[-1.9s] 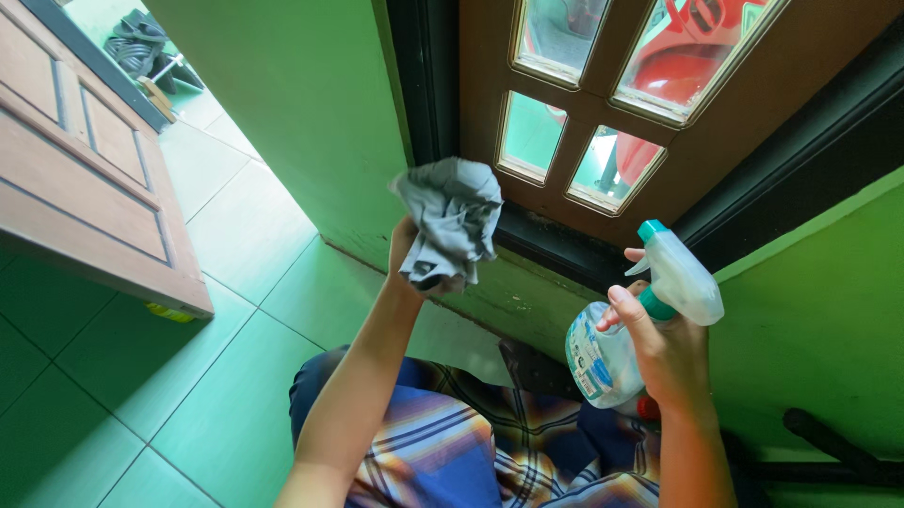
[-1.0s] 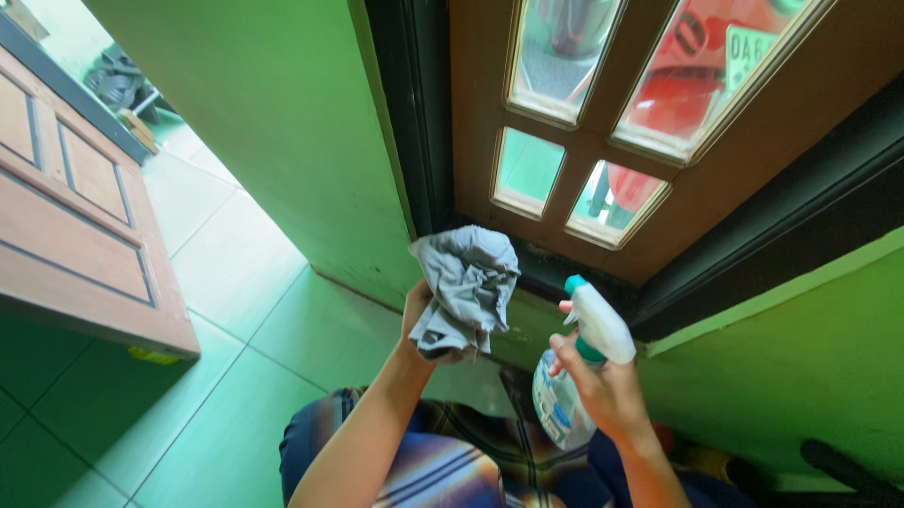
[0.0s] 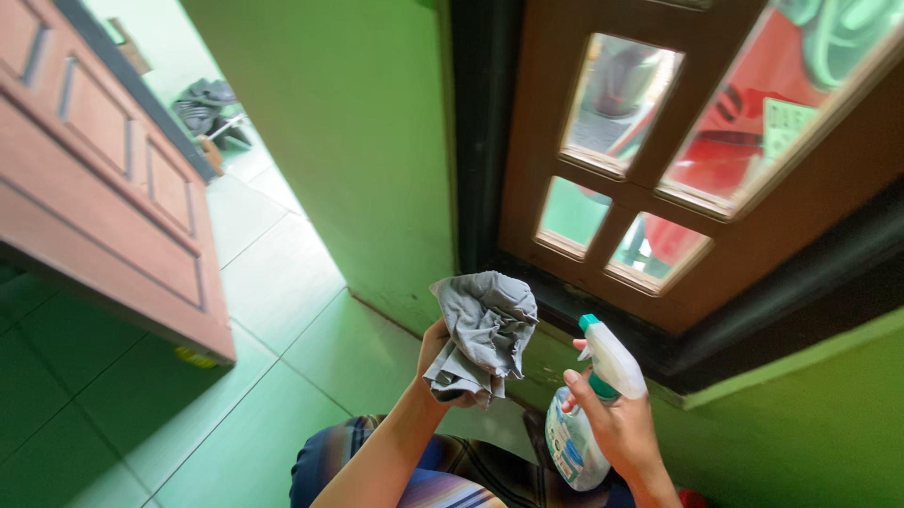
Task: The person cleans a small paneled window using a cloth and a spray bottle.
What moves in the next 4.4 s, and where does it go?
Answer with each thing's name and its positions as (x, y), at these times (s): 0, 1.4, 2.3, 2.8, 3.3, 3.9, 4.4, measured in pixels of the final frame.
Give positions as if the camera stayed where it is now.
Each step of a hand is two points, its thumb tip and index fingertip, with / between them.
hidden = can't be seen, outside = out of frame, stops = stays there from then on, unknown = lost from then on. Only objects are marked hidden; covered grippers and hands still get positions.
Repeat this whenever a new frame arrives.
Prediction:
gray cloth: (482, 333) (467, 324) (484, 323) (482, 322) (530, 301) (570, 257) (574, 229)
spray bottle with teal nozzle: (590, 404) (588, 391) (593, 352) (579, 336) (613, 377) (650, 409) (659, 410)
left hand: (461, 309)/(498, 313) (440, 297)/(473, 300) (468, 302)/(483, 291) (464, 298)/(484, 288) (518, 297)/(531, 279) (571, 263)/(554, 225) (601, 280)/(586, 220)
right hand: (570, 376)/(580, 334) (570, 363)/(577, 337) (564, 323)/(580, 300) (552, 304)/(567, 287) (590, 343)/(619, 301) (625, 376)/(643, 335) (633, 381)/(650, 339)

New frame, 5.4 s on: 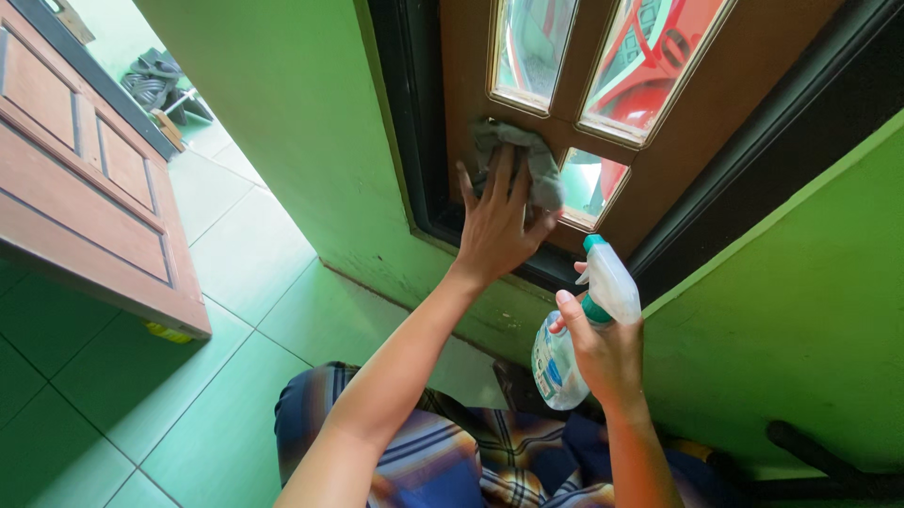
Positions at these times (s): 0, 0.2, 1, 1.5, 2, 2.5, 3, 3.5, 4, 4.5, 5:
gray cloth: (517, 164) (515, 207) (505, 192) (509, 204) (492, 177) (495, 161) (510, 169) (513, 187) (486, 164) (502, 171) (497, 162)
left hand: (556, 214)/(519, 157) (543, 255)/(516, 194) (521, 206)/(522, 177) (520, 234)/(516, 196) (503, 199)/(513, 172) (515, 179)/(525, 157) (515, 187)/(517, 164) (532, 205)/(522, 173) (507, 178)/(505, 155) (524, 187)/(531, 156) (518, 185)/(528, 158)

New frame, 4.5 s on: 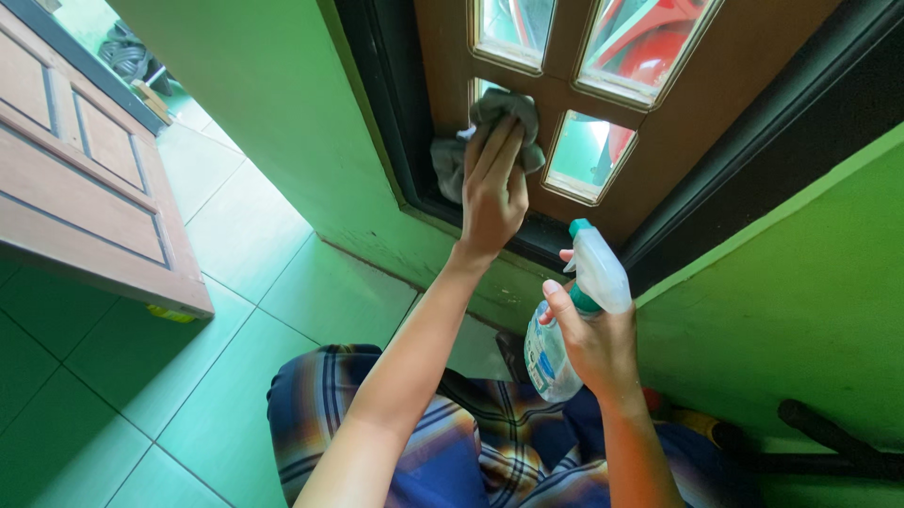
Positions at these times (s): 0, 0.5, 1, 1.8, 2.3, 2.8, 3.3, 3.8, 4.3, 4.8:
gray cloth: (487, 138) (483, 129) (481, 154) (502, 205) (496, 233) (561, 190) (557, 201) (579, 169) (576, 177) (563, 205)
spray bottle with teal nozzle: (575, 310) (572, 312) (580, 307) (591, 299) (594, 304) (603, 308) stops
left hand: (513, 155)/(519, 120) (507, 154)/(516, 123) (503, 162)/(510, 134) (492, 201)/(494, 181) (494, 243)/(496, 225) (583, 224)/(583, 185) (594, 242)/(587, 188) (617, 218)/(593, 155) (609, 232)/(593, 164) (600, 254)/(586, 185)
right hand: (550, 285)/(571, 240) (549, 288)/(572, 239) (556, 283)/(575, 242) (566, 277)/(578, 251) (572, 279)/(599, 241) (580, 286)/(604, 245) (576, 286)/(599, 245) (576, 287)/(595, 251) stops

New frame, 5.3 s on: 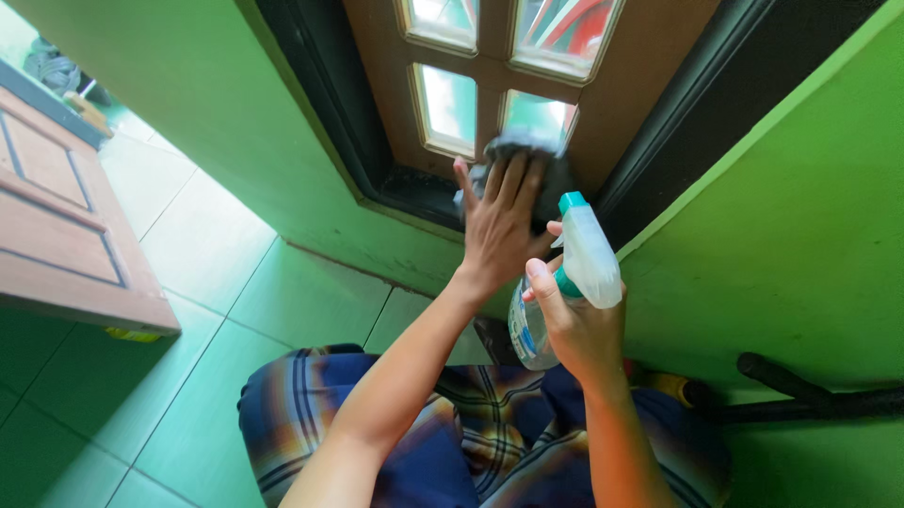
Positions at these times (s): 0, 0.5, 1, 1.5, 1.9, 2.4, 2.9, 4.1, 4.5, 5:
gray cloth: (517, 172) (539, 150) (545, 145) (545, 164) (523, 172) (510, 179) (513, 181) (516, 188) (513, 186) (534, 152)
spray bottle with teal nozzle: (562, 282) (561, 285) (559, 288) (563, 287) (566, 288) (571, 287) (575, 286) stops
left hand: (564, 221)/(541, 151) (564, 193)/(548, 137) (580, 192)/(555, 133) (585, 203)/(557, 142) (566, 221)/(545, 157) (564, 229)/(538, 157) (568, 229)/(542, 159) (560, 221)/(534, 167) (539, 192)/(546, 162) (563, 185)/(554, 137)

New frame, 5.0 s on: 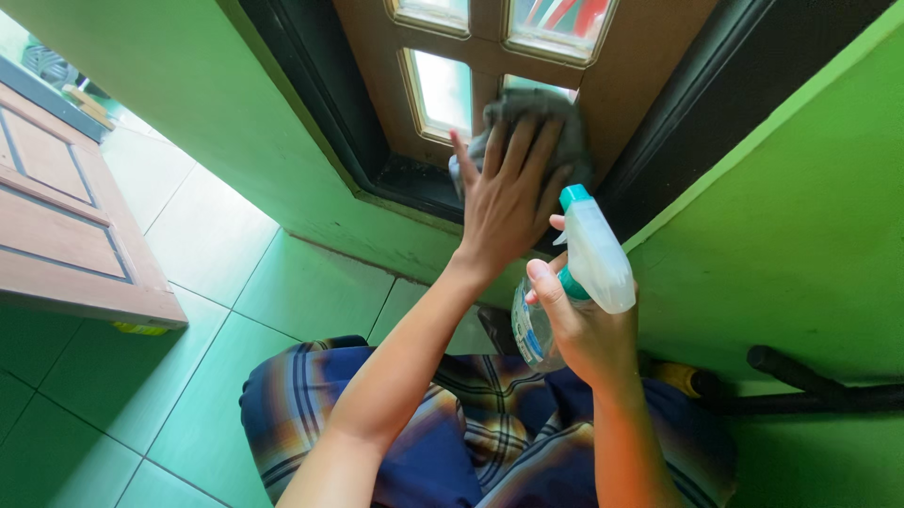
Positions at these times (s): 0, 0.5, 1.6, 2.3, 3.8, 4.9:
left hand: (557, 176)/(547, 125) (576, 180)/(557, 120) (580, 176)/(543, 119) (589, 181)/(527, 112) (580, 210)/(546, 127) (550, 159)/(552, 113)

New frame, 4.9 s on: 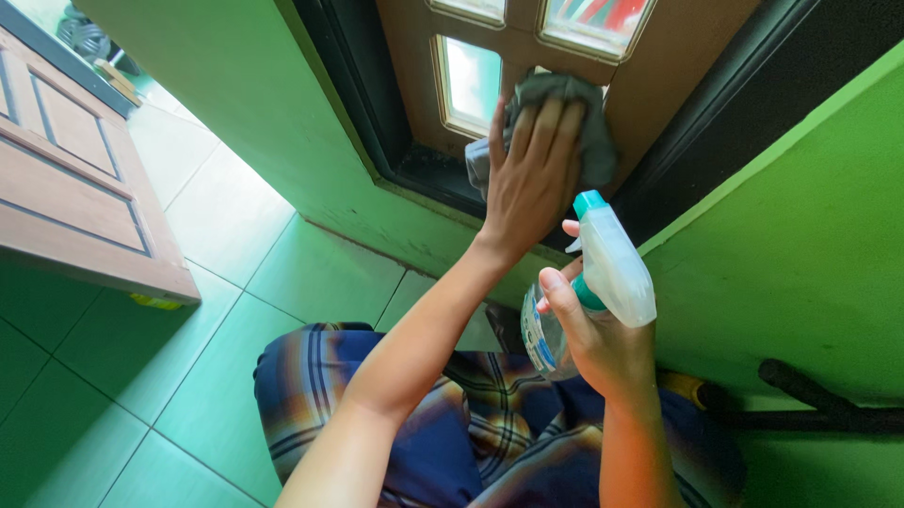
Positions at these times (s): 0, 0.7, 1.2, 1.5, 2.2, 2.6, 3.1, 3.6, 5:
gray cloth: (548, 130) (411, 217) (402, 233) (402, 210) (450, 107) (456, 107) (441, 151) (448, 149) (443, 96)
spray bottle with teal nozzle: (583, 286) (550, 291) (464, 224) (463, 221) (495, 266) (498, 275) (505, 279) (540, 269) (552, 278)
left hand: (567, 159)/(572, 113) (397, 181)/(407, 178) (387, 204)/(393, 199) (391, 203)/(388, 180) (473, 130)/(467, 91) (477, 140)/(466, 87) (483, 175)/(460, 124) (474, 165)/(474, 140) (466, 134)/(458, 94)
right hand: (546, 277)/(566, 224) (514, 272)/(527, 241) (431, 204)/(451, 184) (430, 201)/(448, 180) (462, 247)/(479, 219) (468, 252)/(486, 225) (480, 257)/(502, 221) (508, 251)/(524, 223) (520, 260)/(531, 232)

